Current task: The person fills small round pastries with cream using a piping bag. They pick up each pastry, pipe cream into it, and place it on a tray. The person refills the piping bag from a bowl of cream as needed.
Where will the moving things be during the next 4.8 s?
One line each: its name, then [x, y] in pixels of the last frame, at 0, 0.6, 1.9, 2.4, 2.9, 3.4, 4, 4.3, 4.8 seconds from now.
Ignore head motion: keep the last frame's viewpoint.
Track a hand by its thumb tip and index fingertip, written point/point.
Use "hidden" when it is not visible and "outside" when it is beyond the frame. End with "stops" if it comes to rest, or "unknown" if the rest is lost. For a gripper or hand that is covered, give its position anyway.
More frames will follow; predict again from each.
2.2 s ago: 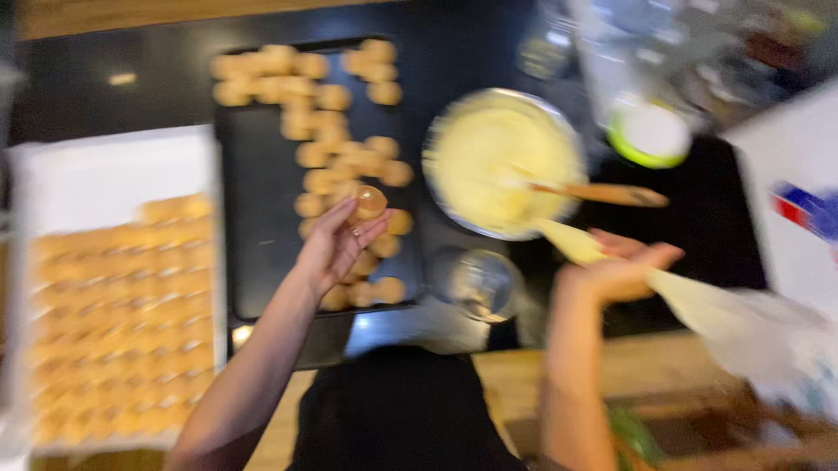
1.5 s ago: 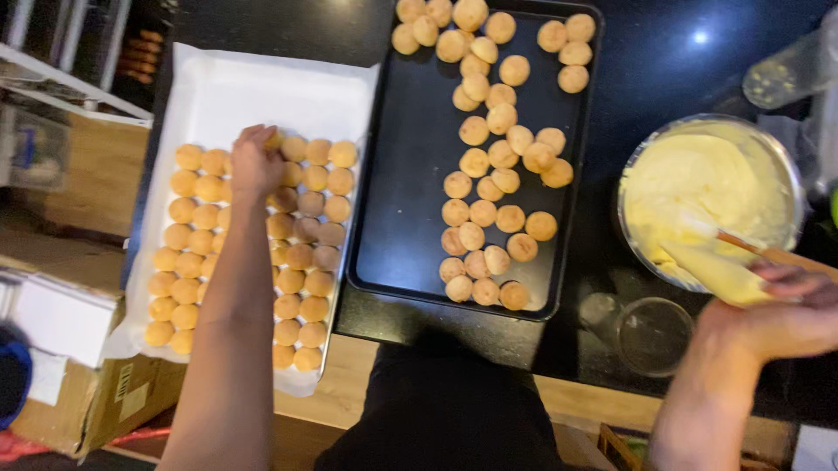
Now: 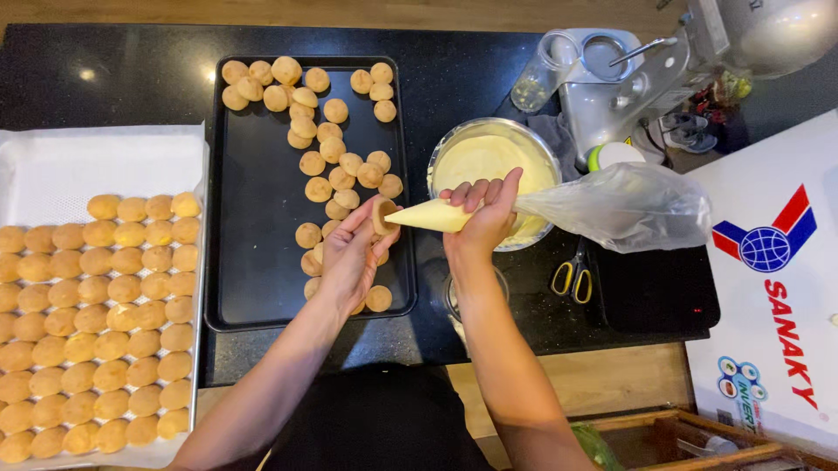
clear piping bag: [557, 209] [563, 209] [574, 209] [569, 211] [567, 211] [618, 251] [598, 279] [619, 301] [616, 282]
small round pastry: [384, 216] [412, 217] [432, 218] [436, 223] [439, 227] [458, 226] [472, 232] [469, 233] [479, 237]
left hand: [374, 216]/[383, 199] [407, 229]/[413, 207] [428, 225]/[437, 207] [432, 229]/[440, 212] [434, 232]/[442, 214] [456, 230]/[461, 218] [462, 230]/[471, 224] [453, 227]/[467, 226] [462, 231]/[476, 227]
right hand: [525, 173]/[491, 207] [540, 167]/[514, 210] [551, 172]/[528, 207] [546, 176]/[525, 213] [544, 180]/[531, 206] [601, 214]/[569, 240] [594, 242]/[558, 259] [623, 272]/[583, 287] [607, 242]/[566, 261]

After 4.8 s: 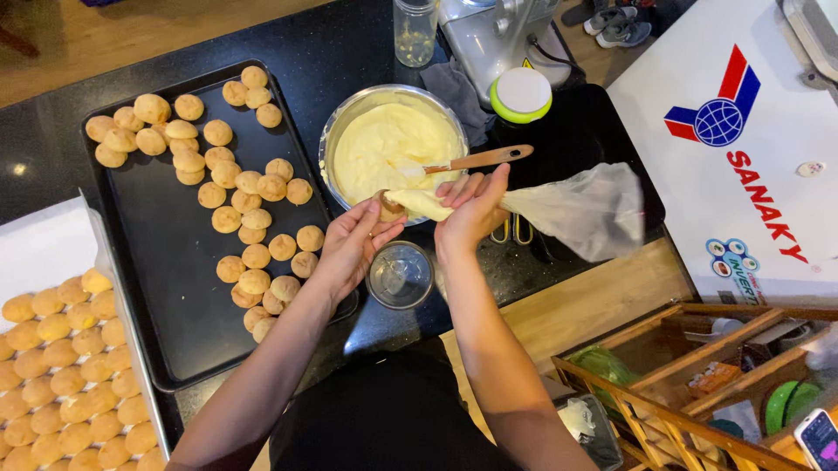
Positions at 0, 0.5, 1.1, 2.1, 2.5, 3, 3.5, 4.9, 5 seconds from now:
clear piping bag: [530, 204] [554, 226] [531, 211] [551, 232] [499, 164] [388, 191] [478, 172] stops
small round pastry: [389, 205] [372, 206] [378, 213] [333, 223] [115, 251] [1, 305] outside stops
small round pastry: [227, 218] [227, 218] [227, 218] [227, 218] [227, 218] [227, 218] [230, 212] [329, 204] [330, 206]
left hand: [372, 205]/[389, 195] [361, 209]/[379, 202] [373, 217]/[390, 208] [323, 225]/[343, 222] [122, 255]/[128, 238] [21, 301]/[10, 284] [242, 225]/[228, 206] [326, 221]/[328, 193] [330, 222]/[331, 193]
right hand: [509, 168]/[478, 200] [548, 194]/[516, 220] [517, 174]/[485, 208] [547, 203]/[513, 229] [487, 134]/[465, 163] [439, 135]/[427, 173] [468, 144]/[443, 173] [460, 123]/[425, 169] [456, 122]/[426, 171]

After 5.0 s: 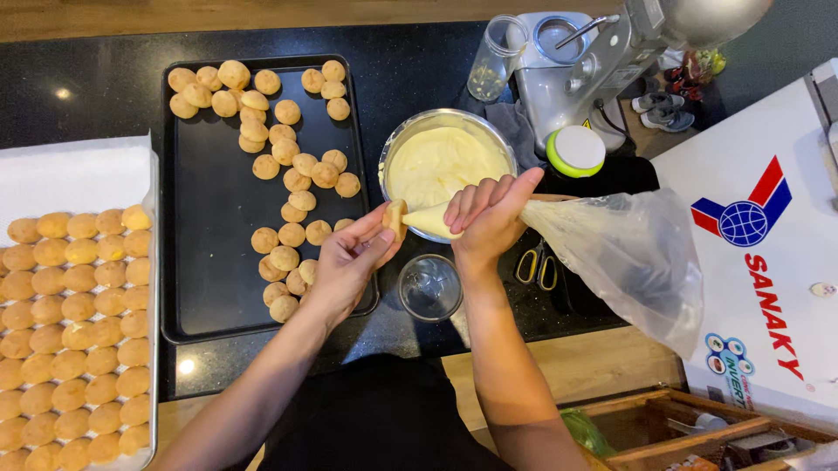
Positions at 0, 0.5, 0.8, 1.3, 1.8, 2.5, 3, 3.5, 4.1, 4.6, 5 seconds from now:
clear piping bag: [557, 225] [550, 232] [547, 233] [544, 233] [531, 227] [530, 227] [537, 237] [555, 231] [583, 248] [565, 229] [511, 245]
small round pastry: [394, 218] [398, 225] [400, 226] [403, 228] [406, 228] [412, 224] [419, 229] [417, 236] [416, 233] [312, 199] [19, 223]
left hand: [389, 234]/[394, 206] [396, 238]/[395, 210] [399, 241]/[398, 211] [401, 242]/[402, 214] [407, 240]/[407, 213] [414, 243]/[411, 209] [421, 246]/[417, 214] [419, 251]/[421, 223] [403, 236]/[414, 220] [294, 205]/[302, 185] [38, 212]/[12, 191]
right hand: [543, 174]/[498, 210] [534, 179]/[496, 219] [529, 182]/[494, 220] [525, 185]/[491, 222] [514, 178]/[486, 213] [515, 181]/[492, 214] [525, 193]/[499, 223] [533, 191]/[501, 220] [569, 200]/[525, 231] [574, 198]/[529, 219] [576, 223]/[553, 249]

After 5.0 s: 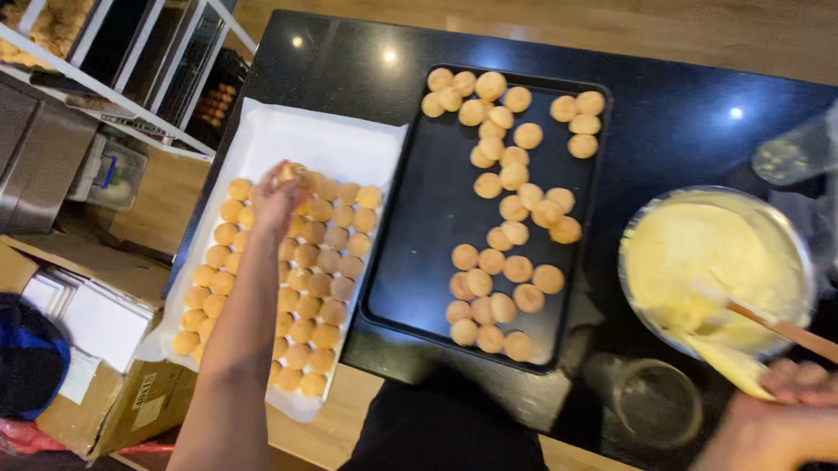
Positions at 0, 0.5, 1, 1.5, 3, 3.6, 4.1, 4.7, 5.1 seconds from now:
clear piping bag: [740, 369] [768, 386] outside [603, 440] outside [623, 401] [594, 353] [608, 378] [618, 385]
wooden-handled spatula: [779, 328] [779, 328] [779, 328] [779, 328] [779, 328] [779, 328] [779, 328] [799, 332] [835, 276]
clear tall cup: [647, 398] [647, 398] [647, 398] [647, 398] [647, 398] [647, 398] [647, 398] [647, 398] [654, 414]
small round pastry: [289, 175] [272, 176] hidden hidden hidden hidden hidden hidden hidden
left hand: [303, 170]/[291, 146] [274, 172]/[275, 153] [359, 204]/[358, 187] [598, 420]/[623, 371] [606, 444]/[611, 432] [544, 356]/[562, 364] [552, 324]/[570, 326] [585, 424]/[578, 381] [631, 410]/[598, 358]
right hand: outside/[813, 407] outside/[821, 425] outside [612, 411]/[624, 387] outside [730, 432]/[722, 425] [667, 350]/[656, 348] outside outside

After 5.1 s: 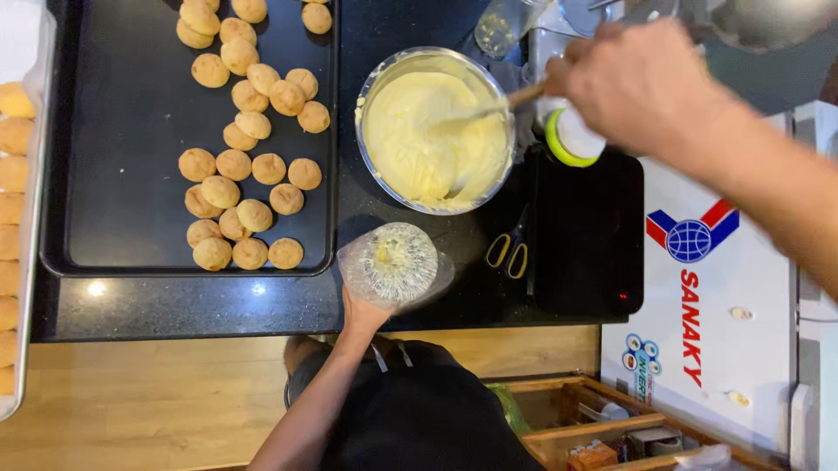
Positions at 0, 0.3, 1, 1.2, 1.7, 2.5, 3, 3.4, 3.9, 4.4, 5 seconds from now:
clear piping bag: [394, 263] [394, 267] [397, 267] [406, 265] [429, 259] [309, 175] [407, 195] [431, 231] [371, 241] [418, 255] [383, 249]
wooden-handled spatula: [495, 106] [463, 47] [510, 148] [524, 100] [484, 181] [519, 117] [553, 133] [574, 258] [632, 231] [508, 154] [471, 184]
clear tall cup: [394, 266] [397, 263] [406, 261] [417, 260] [443, 257] [346, 195] [457, 229] [491, 267] [392, 252] [438, 258] [418, 262]
left hand: [407, 281]/[374, 244] [402, 281]/[377, 247] [408, 281]/[384, 244] [420, 277]/[398, 236] [435, 281]/[400, 207] [342, 207]/[309, 149] [424, 225]/[374, 159] [456, 275]/[421, 195] [406, 295]/[365, 226] [427, 293]/[389, 201] [401, 294]/[378, 217]
right hand: [569, 89]/[580, 77] [520, 36]/[503, 27] [558, 157]/[562, 159] [565, 105]/[586, 107] [512, 178]/[529, 188] [560, 129]/[554, 142] [564, 86]/[587, 68] [545, 173]/[578, 184] [656, 206]/[687, 178] [524, 145]/[539, 138] [500, 191]/[508, 209]

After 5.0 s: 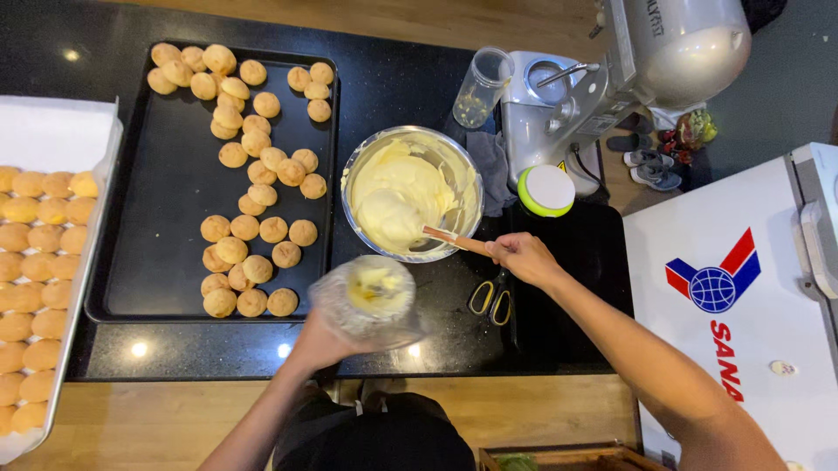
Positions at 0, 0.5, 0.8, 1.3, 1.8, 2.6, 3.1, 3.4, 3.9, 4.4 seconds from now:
clear piping bag: [369, 300] [298, 213] [377, 228] [355, 275] [407, 300] [312, 249] [377, 228] [364, 247] [361, 304] [405, 299]
wooden-handled spatula: [452, 239] [491, 179] [466, 188] [508, 175] [473, 218] [476, 203] [469, 168] [429, 231] [483, 161] [449, 235]
clear tall cup: [367, 301] [292, 218] [371, 234] [350, 278] [406, 302] [310, 252] [373, 234] [358, 252] [358, 306] [403, 300]
left hand: [385, 342]/[365, 271] [325, 237]/[301, 186] [391, 255]/[377, 198] [377, 329]/[352, 261] [416, 332]/[379, 249] [330, 292]/[316, 232] [386, 267]/[372, 199] [396, 310]/[367, 231] [370, 336]/[352, 277] [412, 336]/[375, 253]
right hand: [488, 245]/[499, 262] [548, 191]/[548, 193] [527, 170]/[543, 160] [597, 154]/[627, 132] [496, 209]/[509, 208] [518, 218]/[519, 225] [528, 146]/[549, 129] [476, 218]/[504, 202] [519, 153]/[528, 148] [475, 235]/[486, 240]

